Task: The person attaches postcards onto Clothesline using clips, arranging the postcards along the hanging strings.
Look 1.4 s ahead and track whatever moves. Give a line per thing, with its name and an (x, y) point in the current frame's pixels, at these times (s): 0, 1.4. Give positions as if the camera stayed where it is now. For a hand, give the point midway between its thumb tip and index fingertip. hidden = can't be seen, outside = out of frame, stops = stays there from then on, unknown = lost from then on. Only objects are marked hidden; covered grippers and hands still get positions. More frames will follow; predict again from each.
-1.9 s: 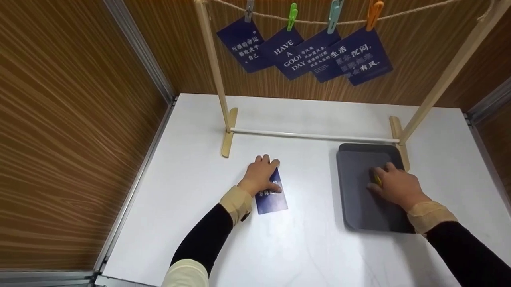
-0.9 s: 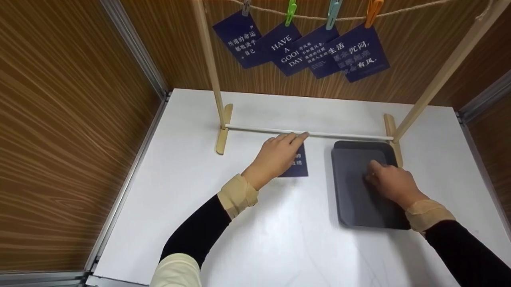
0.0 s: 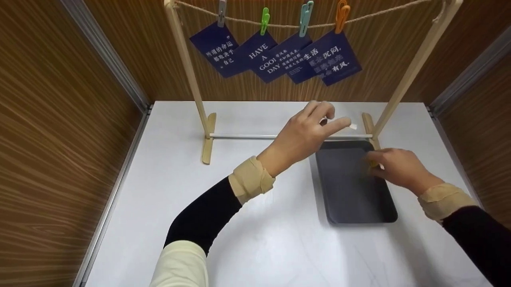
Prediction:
navy postcard reading 向更好的方向迈进: (345, 125) (379, 54)
yellow clip: (373, 165) outside
left hand: (339, 117) (354, 48)
right hand: (371, 166) outside

